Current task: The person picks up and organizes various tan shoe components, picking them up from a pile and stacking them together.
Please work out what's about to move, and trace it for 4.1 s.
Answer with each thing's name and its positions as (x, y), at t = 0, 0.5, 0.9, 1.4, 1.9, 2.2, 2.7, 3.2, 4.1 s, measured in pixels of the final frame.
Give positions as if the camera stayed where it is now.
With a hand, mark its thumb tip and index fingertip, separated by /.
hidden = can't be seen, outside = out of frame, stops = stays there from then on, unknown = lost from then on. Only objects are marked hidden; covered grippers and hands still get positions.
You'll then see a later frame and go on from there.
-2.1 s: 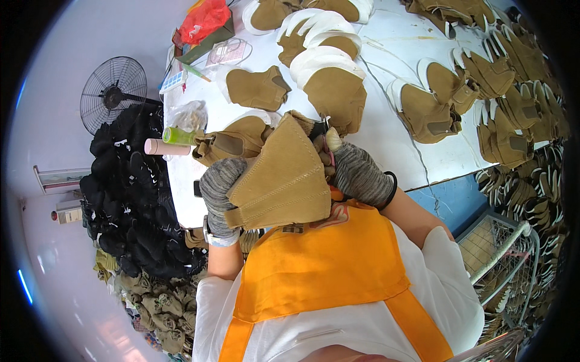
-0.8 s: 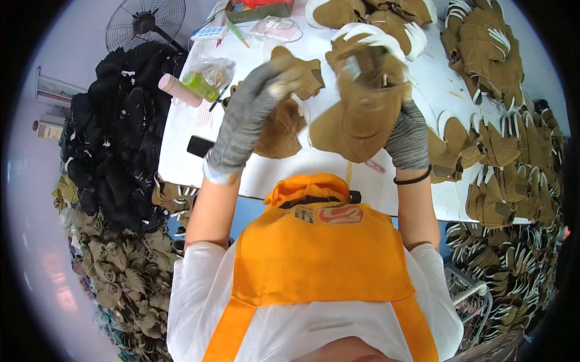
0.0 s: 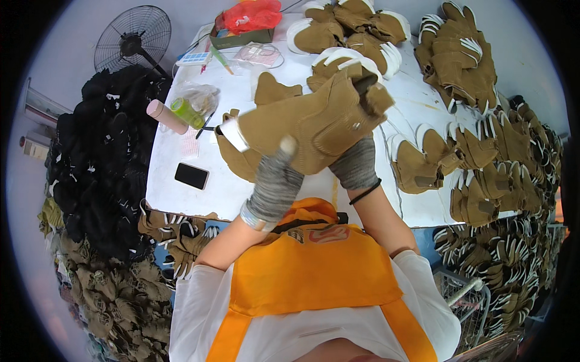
tan shoe upper with white toe edge: (308, 122) (260, 112) (237, 134) (225, 124) (228, 128) (235, 129) (244, 150) (232, 142) (246, 127)
tan shoe upper with white toe edge: (274, 90) (274, 90) (274, 90) (274, 90) (274, 90) (274, 90) (274, 90) (274, 90) (279, 101)
left hand: (290, 146)/(298, 130) (232, 112)/(250, 100) (224, 123)/(225, 115) (212, 124)/(216, 121) (228, 129)/(229, 127) (225, 132)/(229, 122) (220, 141)/(226, 138) (225, 124)/(218, 109) (237, 150)/(221, 137)
right hand: (350, 120)/(335, 106) (335, 97)/(311, 92) (283, 117)/(279, 119) (262, 114)/(261, 115) (260, 109)/(261, 112) (263, 115)/(262, 113) (268, 130)/(273, 126) (242, 116)/(246, 103) (290, 112)/(312, 115)

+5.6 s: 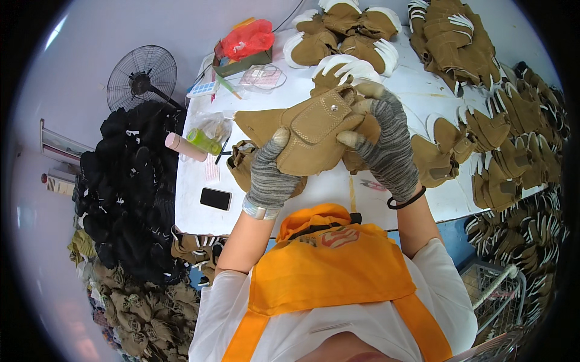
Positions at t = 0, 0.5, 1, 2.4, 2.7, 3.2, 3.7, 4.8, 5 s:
tan shoe upper with white toe edge: (308, 129) (292, 125) (285, 128) (268, 121) (295, 110) (314, 114) (307, 122) (311, 117) (315, 113)
left hand: (280, 133)/(301, 115) (262, 138)/(279, 115) (263, 159)/(276, 137) (249, 146)/(252, 118) (246, 128)/(262, 112) (270, 121)/(296, 106) (324, 151)/(312, 119) (296, 130)/(301, 113) (280, 124)/(294, 106)
right hand: (342, 137)/(357, 108) (349, 140)/(364, 131) (349, 143)/(371, 124) (363, 143)/(358, 136) (348, 145)/(328, 145) (371, 108)/(363, 95) (348, 122)/(340, 101) (390, 121)/(359, 111) (379, 125)/(363, 109)

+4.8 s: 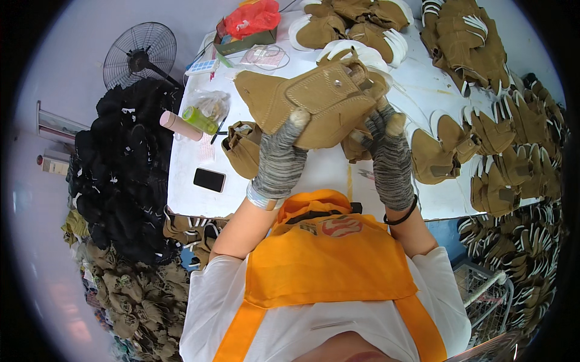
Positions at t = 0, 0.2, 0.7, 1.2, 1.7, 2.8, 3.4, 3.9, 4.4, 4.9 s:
tan shoe upper with white toe edge: (315, 101) (320, 98) (303, 112) (302, 104) (306, 99) (239, 128) (252, 145) (257, 144) (263, 139) (262, 137)
pink thread snips: (366, 175) (366, 175) hidden hidden hidden hidden hidden hidden (369, 175) (329, 169)
left hand: (298, 114)/(304, 97) (281, 107)/(298, 89) (275, 114)/(296, 99) (258, 110)/(294, 92) (247, 109)/(289, 88) (210, 149)/(222, 141) (224, 156)/(225, 152) (249, 142)/(243, 135) (242, 136)/(232, 127) (237, 130)/(229, 120)
right hand: (400, 115)/(367, 100) (388, 118)/(372, 98) (346, 165)/(345, 120) (344, 163)/(354, 108) (354, 152)/(366, 105) (272, 129)/(269, 125) (270, 125)/(273, 127) (274, 131)/(271, 126) (370, 175)/(375, 169) (332, 176)/(329, 173)

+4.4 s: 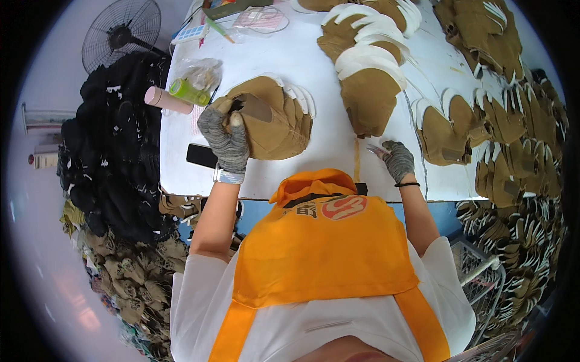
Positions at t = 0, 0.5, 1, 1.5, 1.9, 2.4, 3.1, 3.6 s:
nested stack of tan shoe uppers: (275, 127) (275, 127) (275, 127) (275, 127) (275, 127) (272, 124) (240, 95) (262, 117)
pink thread snips: (377, 151) (337, 144) (297, 133) (295, 127) (320, 131) (356, 151) stops
left hand: (239, 114)/(227, 103) (233, 106)/(223, 95) (235, 104)/(223, 93) (237, 108)/(225, 96) (237, 106)/(225, 95) (254, 119)/(223, 87) (199, 58)/(193, 52) (252, 80)/(247, 72)
right hand: (378, 151)/(384, 144) (339, 152)/(336, 148) (294, 136)/(291, 151) (295, 130)/(296, 141) (320, 148)/(318, 146) (327, 163)/(324, 157) (277, 131)/(270, 133) (285, 152)/(289, 148)

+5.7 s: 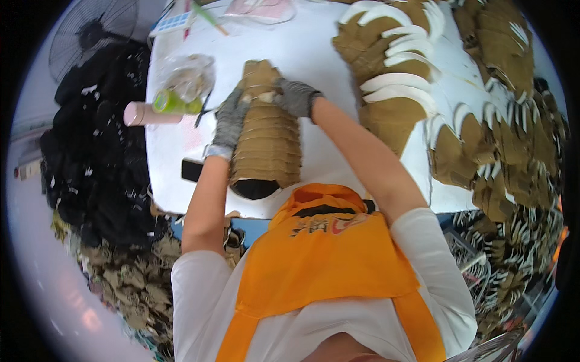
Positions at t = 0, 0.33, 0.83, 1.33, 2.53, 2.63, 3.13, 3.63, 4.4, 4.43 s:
pink thread snips: (370, 172) (370, 172) (364, 176) hidden hidden hidden hidden (414, 227) (413, 251) (412, 249)
tan shoe upper with white toe edge: (394, 119) (394, 119) (394, 119) (391, 121) (411, 119) (427, 139) (426, 126) (370, 162) (350, 178) (352, 180)
left hand: (250, 97)/(245, 83) (248, 97)/(245, 84) (249, 97)/(242, 83) (392, 113)/(372, 74) (382, 67)/(372, 74) (378, 67)/(369, 73) (425, 170)/(408, 126) (370, 225)/(350, 168) (333, 228)/(323, 175) (334, 232)/(327, 180)
right hand: (264, 102)/(277, 79) (316, 142)/(320, 139) (364, 179)/(368, 172) (391, 163)/(404, 144) (440, 152)/(439, 145) (461, 167)/(461, 159) (446, 217)/(457, 194) (414, 207)/(413, 198) (409, 230)/(413, 222) (407, 229)/(411, 221)

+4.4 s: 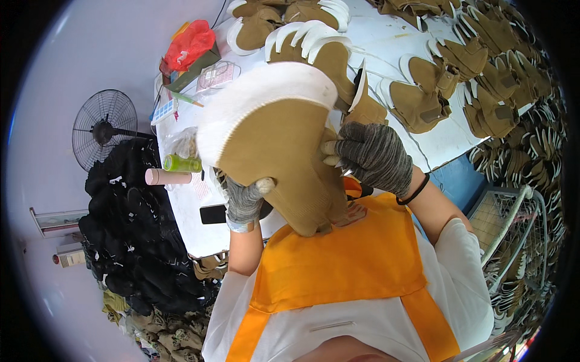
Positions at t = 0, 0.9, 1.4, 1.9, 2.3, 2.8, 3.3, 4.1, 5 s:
pink thread snips: (347, 171) (344, 180) (336, 170) (341, 174) (353, 166) (364, 116) (359, 122) hidden (313, 157)
tan shoe upper with white toe edge: (276, 147) (268, 159) (271, 160) (271, 159) (272, 172) (280, 175) (290, 161) (308, 198) (308, 202)
left hand: (267, 183)/(261, 156) (272, 186)/(278, 148) (270, 191)/(277, 153) (274, 186)/(280, 149) (271, 190)/(277, 153) (263, 186)/(266, 152) (268, 174)/(276, 145) (325, 190)/(315, 167) (320, 178)/(306, 173)
right hand: (341, 160)/(331, 148) (344, 170)/(338, 158) (344, 156)/(342, 143) (345, 163)/(338, 155) (350, 157)/(343, 142) (353, 124)/(349, 108) (344, 146)/(331, 135) (339, 157)/(331, 148) (328, 165)/(316, 146)

